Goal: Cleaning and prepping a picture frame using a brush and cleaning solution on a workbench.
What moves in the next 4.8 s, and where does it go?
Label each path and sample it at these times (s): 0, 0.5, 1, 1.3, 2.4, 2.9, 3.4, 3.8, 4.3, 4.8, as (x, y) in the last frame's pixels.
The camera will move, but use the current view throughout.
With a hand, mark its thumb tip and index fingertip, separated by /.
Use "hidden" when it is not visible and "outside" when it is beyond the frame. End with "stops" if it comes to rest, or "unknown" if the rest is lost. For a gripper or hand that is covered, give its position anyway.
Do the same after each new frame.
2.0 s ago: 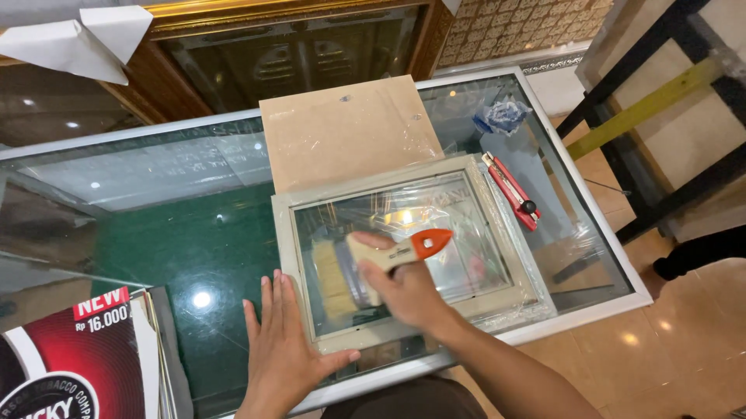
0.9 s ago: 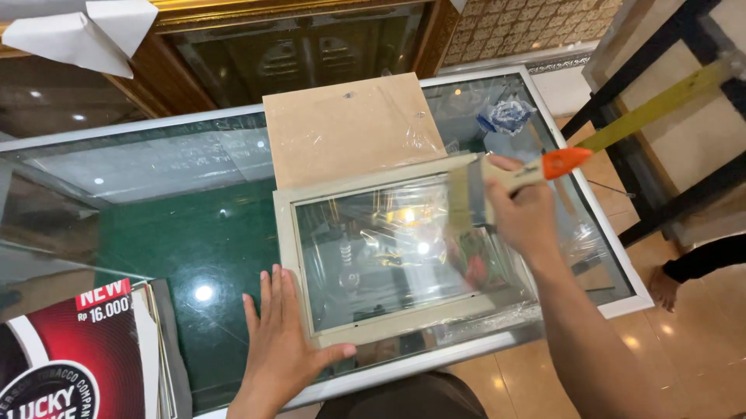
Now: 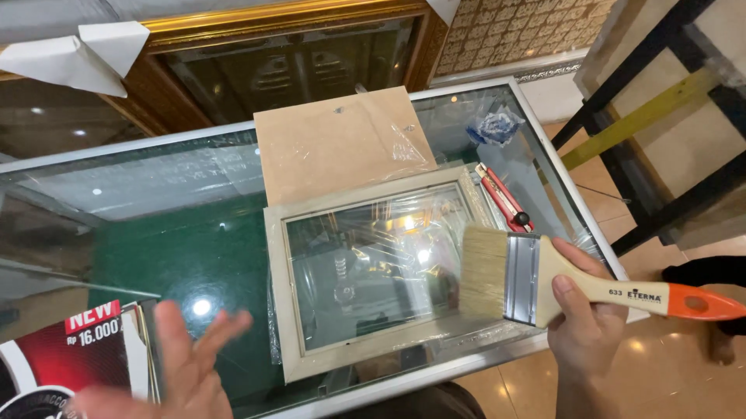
wide paintbrush with orange-tipped handle: (571, 287) (412, 272) (405, 273) (346, 228) (544, 247) (541, 264) (516, 251) (318, 253) (361, 312) (554, 267)
right hand: (562, 279)/(564, 243) (398, 277)/(386, 240) (392, 275)/(381, 241) (325, 234)/(322, 206) (529, 241)/(524, 214) (522, 261)/(514, 232) (494, 252)/(492, 217) (357, 262)/(306, 249) (354, 331)/(337, 302) (535, 263)/(530, 240)

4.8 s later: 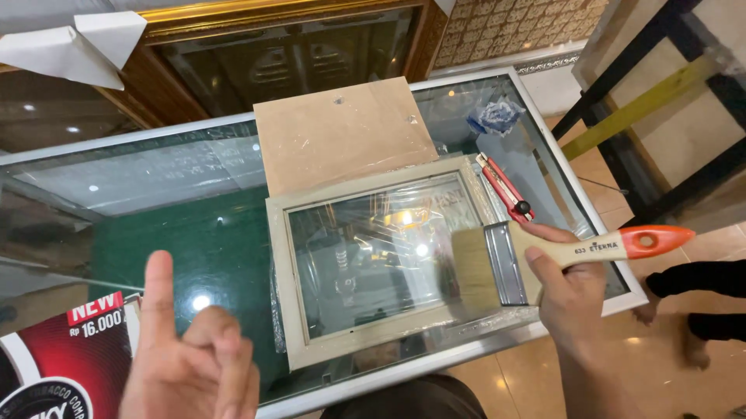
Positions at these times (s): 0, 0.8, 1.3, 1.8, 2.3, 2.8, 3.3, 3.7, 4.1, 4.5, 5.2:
wide paintbrush with orange-tipped handle: (551, 256) (507, 249) (518, 252) (570, 261) (584, 222) (572, 224) (665, 213) (660, 217) (659, 218) (670, 218) (334, 214)
left hand: outside/(107, 283) (355, 358)/(284, 284) (270, 321)/(258, 330) (246, 351)/(236, 304) (247, 343)/(235, 258) (246, 344)/(248, 363) (184, 315)/(216, 323) (186, 311)/(220, 312) (188, 308)/(221, 310) (194, 310)/(226, 307) (333, 323)/(280, 268)
right hand: (533, 252)/(528, 229) (483, 254)/(478, 232) (497, 248)/(496, 223) (552, 263)/(578, 179) (580, 227)/(575, 173) (579, 219)/(584, 165) (707, 202)/(713, 212) (690, 206)/(695, 212) (691, 209)/(671, 179) (696, 212)/(679, 189) (328, 213)/(322, 195)

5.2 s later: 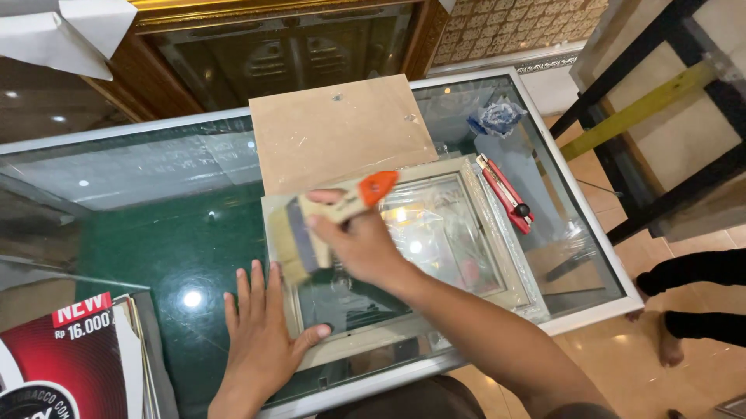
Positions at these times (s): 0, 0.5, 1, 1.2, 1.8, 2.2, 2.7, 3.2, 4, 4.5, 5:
wide paintbrush with orange-tipped handle: (329, 218) (574, 175) (550, 253) (547, 247) stops
crumpled blue and white cloth: (495, 118) (495, 118) (495, 118) (493, 118) (438, 193) (277, 235) (439, 197) (284, 227) (461, 230) (381, 246) (376, 265)
left hand: (326, 326)/(273, 269) (324, 325)/(269, 267) (311, 312)/(263, 261) (305, 307)/(259, 260) (293, 299)/(265, 261) (294, 298)/(271, 261) (295, 304)/(263, 264) (348, 356)/(268, 287) (339, 353)/(269, 286) stops
right hand: (323, 215)/(316, 196) (562, 175)/(556, 192) (527, 184)/(534, 179) (491, 132)/(508, 90) (445, 198)/(438, 182) (299, 245)/(296, 222) (448, 211)/(452, 192) (306, 233)/(300, 221) (486, 243)/(459, 227) (411, 252)/(383, 248) (413, 280)/(376, 274)

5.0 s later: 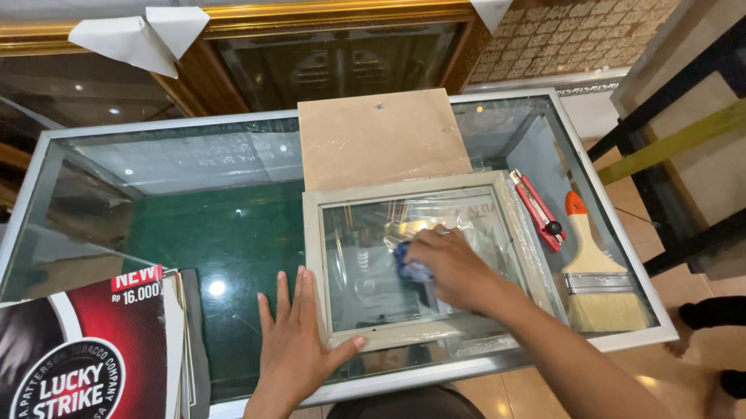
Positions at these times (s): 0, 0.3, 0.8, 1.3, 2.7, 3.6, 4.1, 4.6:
crumpled blue and white cloth: (413, 261) (507, 266) (350, 297) (497, 283) (484, 203) (357, 303) (506, 266) (338, 284)
right hand: (444, 280)/(409, 271) (520, 291)/(498, 267) (375, 318)/(352, 298) (516, 300)/(485, 279) (485, 212)/(489, 200) (376, 323)/(356, 306) (514, 296)/(491, 265) (366, 289)/(338, 285)

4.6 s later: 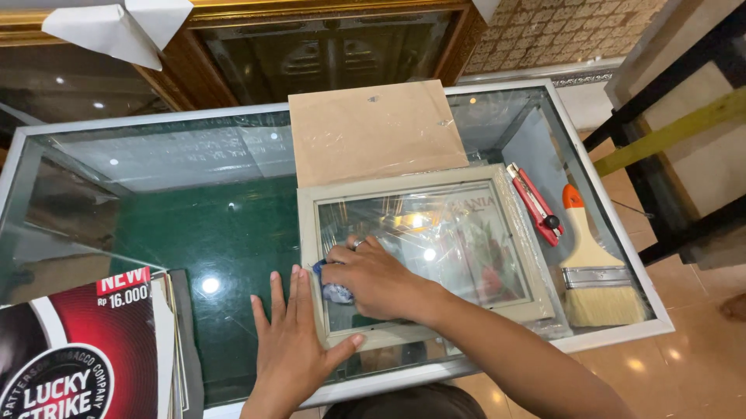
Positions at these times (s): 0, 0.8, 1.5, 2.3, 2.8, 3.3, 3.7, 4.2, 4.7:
crumpled blue and white cloth: (333, 283) (333, 268) (393, 243) (449, 214) (315, 211) (337, 327) (404, 297) (489, 274) (389, 282)
right hand: (362, 288)/(334, 284) (365, 273)/(335, 265) (429, 251)/(390, 249) (463, 228)/(447, 217) (326, 222)/(326, 206) (357, 343)/(351, 318) (410, 311)/(410, 288) (496, 298)/(495, 267) (420, 300)/(395, 278)

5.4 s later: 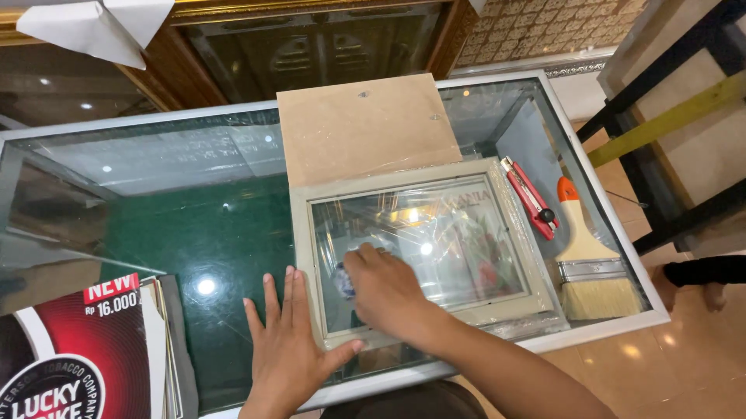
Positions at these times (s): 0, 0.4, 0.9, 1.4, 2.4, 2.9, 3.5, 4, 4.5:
crumpled blue and white cloth: (345, 279) (471, 225) (400, 224) (344, 219) (332, 211) (465, 182) (466, 252) (436, 271) (388, 200)
right hand: (371, 293)/(359, 274) (473, 240)/(482, 222) (412, 236)/(408, 215) (361, 233)/(358, 212) (351, 220)/(345, 202) (471, 189)/(471, 177) (478, 268)/(472, 242) (444, 287)/(443, 261) (395, 215)/(397, 196)

